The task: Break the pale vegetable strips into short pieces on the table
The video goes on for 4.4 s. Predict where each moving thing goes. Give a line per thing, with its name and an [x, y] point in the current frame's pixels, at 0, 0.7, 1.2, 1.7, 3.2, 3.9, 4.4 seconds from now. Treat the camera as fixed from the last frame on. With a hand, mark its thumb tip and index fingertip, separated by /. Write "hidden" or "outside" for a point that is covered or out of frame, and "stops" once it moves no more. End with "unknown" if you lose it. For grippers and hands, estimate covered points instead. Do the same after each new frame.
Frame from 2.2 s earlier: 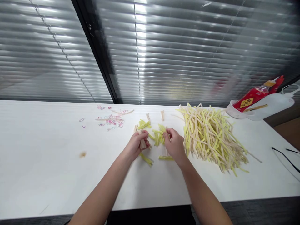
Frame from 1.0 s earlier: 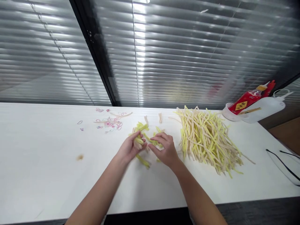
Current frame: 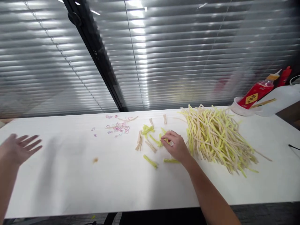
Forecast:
handful of yellow and beige strip pieces: [72, 148] [7, 148] stops
small pile of short yellow pieces: [151, 138] [151, 138] [154, 133] [151, 132] [146, 139] stops
single pale beige strip: hidden hidden hidden hidden hidden [156, 151] [163, 150]
left hand: [35, 130]/[47, 133] [155, 159]/[158, 160] [164, 144]/[162, 139] [156, 140]/[156, 140] [153, 149]/[157, 145] [146, 147]/[149, 143] [153, 152]/[151, 148]
right hand: [164, 141]/[161, 141] [169, 152]/[165, 150] [170, 136]/[170, 132] [171, 133]/[170, 128] [208, 136]/[203, 132] [162, 154]/[159, 147] [173, 148]/[171, 144]

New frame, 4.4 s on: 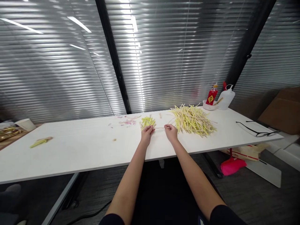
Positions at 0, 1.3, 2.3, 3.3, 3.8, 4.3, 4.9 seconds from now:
right hand: [165, 126]/[165, 126] [165, 127]/[166, 126] [161, 130]/[159, 130] [159, 132]/[160, 127] [159, 133]/[158, 130] stops

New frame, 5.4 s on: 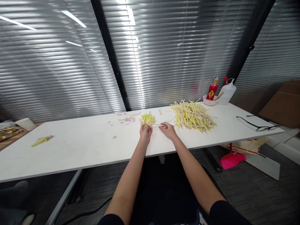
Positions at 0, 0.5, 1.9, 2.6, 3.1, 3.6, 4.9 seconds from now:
left hand: [149, 124]/[146, 125] [149, 124]/[146, 124] [149, 123]/[146, 124] [151, 124]/[149, 125] [157, 127]/[157, 124] [155, 126]/[155, 125] [153, 123]/[152, 127]
right hand: [160, 127]/[161, 125] [160, 127]/[160, 125] [160, 128]/[159, 128] [159, 129]/[158, 130] stops

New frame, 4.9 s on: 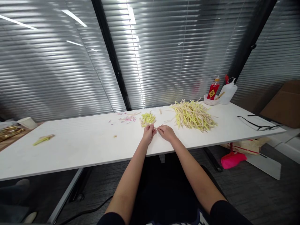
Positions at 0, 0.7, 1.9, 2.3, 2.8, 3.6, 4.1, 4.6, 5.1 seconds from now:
right hand: [158, 129]/[157, 131] [158, 130]/[156, 129] [162, 121]/[161, 120] [166, 119]/[164, 118] [168, 119]/[165, 119] [167, 119]/[166, 120] [167, 118]/[166, 118] [166, 119]/[167, 120] [165, 123]/[166, 122]

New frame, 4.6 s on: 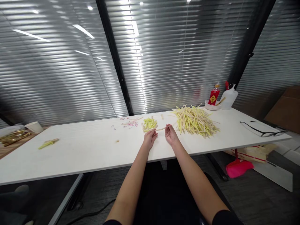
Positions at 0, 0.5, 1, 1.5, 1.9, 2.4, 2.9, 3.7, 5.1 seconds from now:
single pale beige strip: [161, 129] [160, 130] [160, 131] [159, 128] [160, 127] [160, 128] [159, 127] [156, 133] [156, 134]
right hand: [168, 124]/[169, 125] [167, 128]/[168, 127] [168, 129]/[168, 129] [162, 131]/[162, 126] [160, 129]/[159, 127] [161, 129]/[159, 128] [159, 130]/[158, 131] [157, 134]/[159, 136] [155, 134]/[158, 136]

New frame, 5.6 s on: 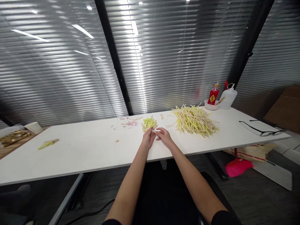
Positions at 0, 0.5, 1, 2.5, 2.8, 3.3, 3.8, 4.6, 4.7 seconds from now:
single pale beige strip: [156, 131] [156, 132] [156, 133] [162, 124] [163, 124] [163, 124] [162, 125] [156, 131] [157, 131]
left hand: [151, 128]/[152, 127] [152, 128]/[153, 127] [152, 128]/[153, 127] [151, 129]/[150, 128] [153, 128]/[157, 129] [152, 128]/[155, 127] [148, 127]/[147, 124] [148, 126]/[145, 127] [148, 127]/[145, 128]
right hand: [156, 132]/[156, 130] [155, 133]/[154, 131] [155, 133]/[154, 132] [163, 127]/[163, 127] [164, 127]/[164, 127] [165, 127]/[165, 127] [165, 126]/[165, 127] [160, 130]/[158, 130] [160, 130]/[158, 129]

